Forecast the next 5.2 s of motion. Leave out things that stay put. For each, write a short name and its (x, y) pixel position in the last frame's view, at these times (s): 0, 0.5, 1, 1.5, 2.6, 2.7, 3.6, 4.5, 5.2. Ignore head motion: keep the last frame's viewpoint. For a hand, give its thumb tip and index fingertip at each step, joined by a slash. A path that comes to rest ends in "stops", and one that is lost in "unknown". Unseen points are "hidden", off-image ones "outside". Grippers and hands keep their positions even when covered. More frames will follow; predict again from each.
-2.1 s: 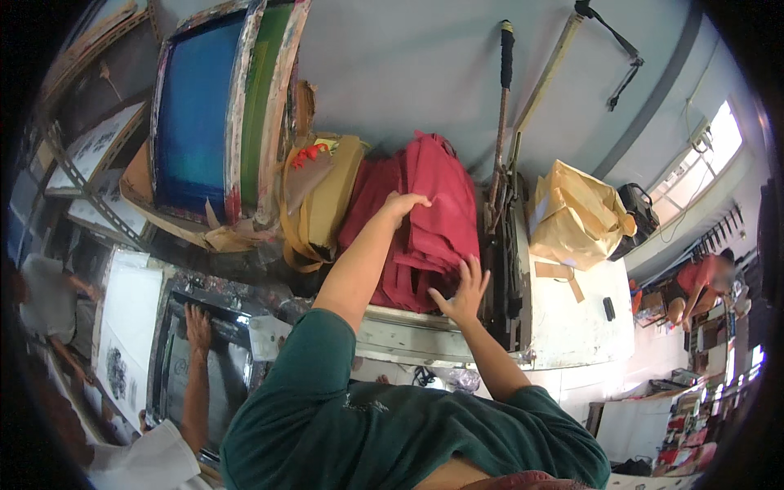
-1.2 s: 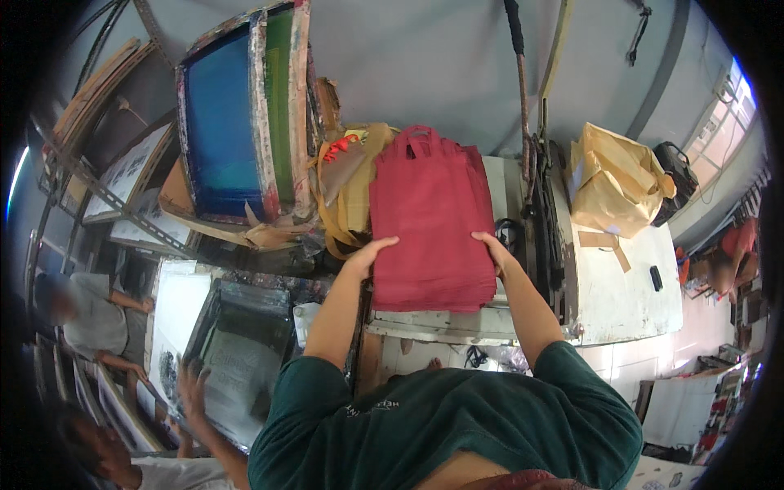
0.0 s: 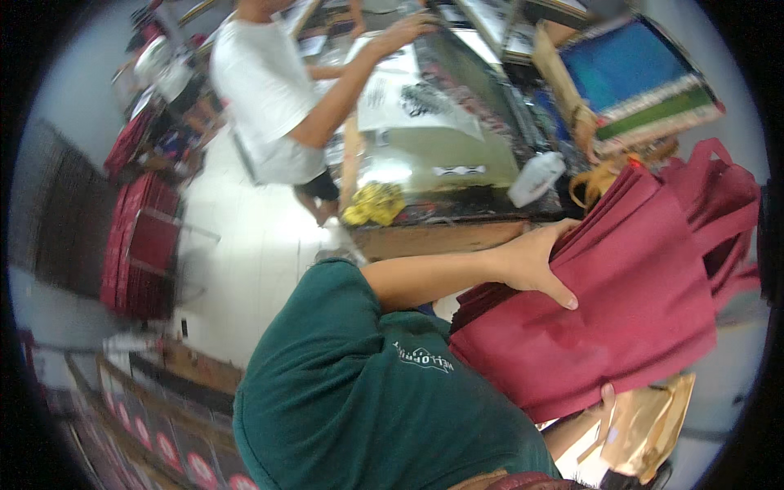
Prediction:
stack of red tote bags: (612, 288) (369, 158) (187, 200) (166, 190) (152, 109) (150, 109) (108, 121) (117, 146) (116, 142)
left hand: (568, 309)/(583, 229) (315, 300)/(301, 213) (187, 240)/(195, 224) (159, 215)/(170, 211) (144, 121)/(148, 122) (143, 121)/(146, 122) (117, 116)/(115, 123) (122, 135)/(127, 145) (132, 133)/(129, 134)
right hand: (613, 376)/(624, 347) (515, 282)/(518, 211) (211, 204)/(215, 155) (182, 177)/(189, 165) (164, 100)/(171, 90) (162, 99)/(169, 89) (110, 105)/(105, 108) (116, 146)/(115, 140) (144, 117)/(150, 107)

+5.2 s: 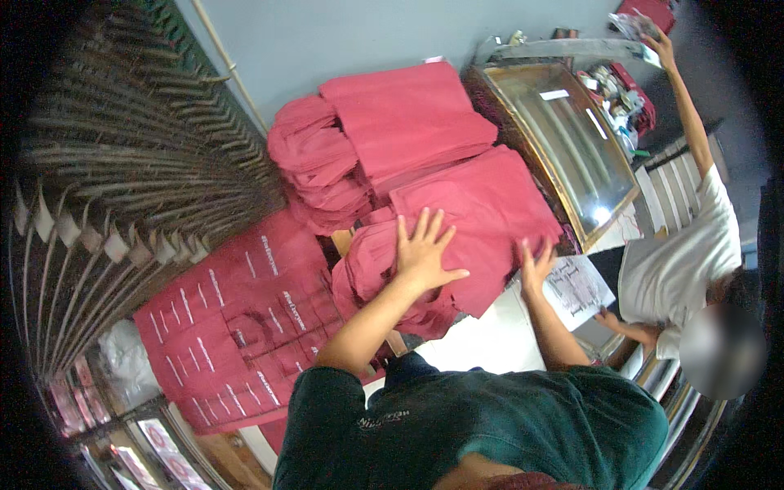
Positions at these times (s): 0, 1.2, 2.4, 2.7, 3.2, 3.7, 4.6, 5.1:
left hand: (465, 275)/(453, 224) (462, 489)/(482, 479) outside outside outside outside outside outside
right hand: (522, 241)/(549, 235) outside outside outside outside outside outside outside

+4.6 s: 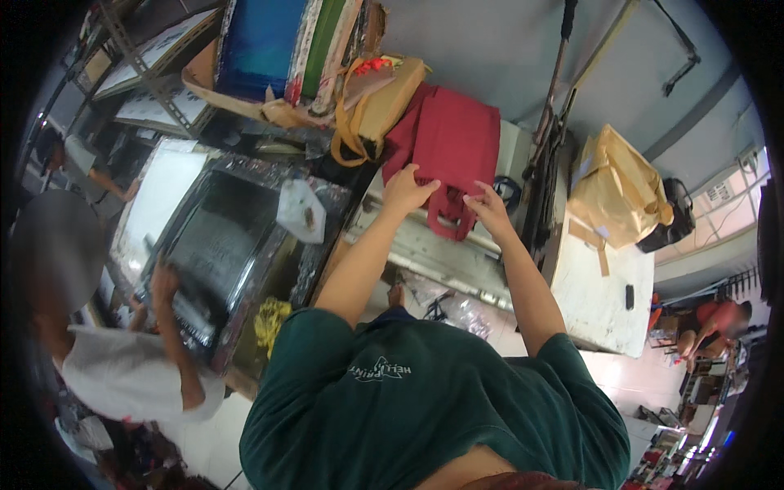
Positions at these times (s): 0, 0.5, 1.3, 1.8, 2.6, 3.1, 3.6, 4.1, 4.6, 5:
stack of red tote bags: (453, 149) (458, 155) (454, 153) (449, 158) (449, 152) (458, 150) (453, 153) (456, 146) (433, 150) (434, 148)
left hand: (439, 184)/(412, 165) (443, 146)/(428, 118) (439, 134)/(410, 123) (427, 141)/(406, 131) (438, 141)/(412, 127) (450, 119)/(423, 110) (449, 120)/(424, 111) (443, 114)/(433, 106) (413, 125)/(402, 123) (412, 124)/(400, 123)
right hand: (464, 197)/(473, 181) (484, 166)/(505, 172) (487, 165)/(491, 168) (485, 171)/(489, 176) (480, 157)/(474, 160) (480, 159)/(475, 164) (480, 160)/(473, 163) (483, 159)/(489, 158) (462, 135)/(473, 155) (463, 129)/(467, 147)

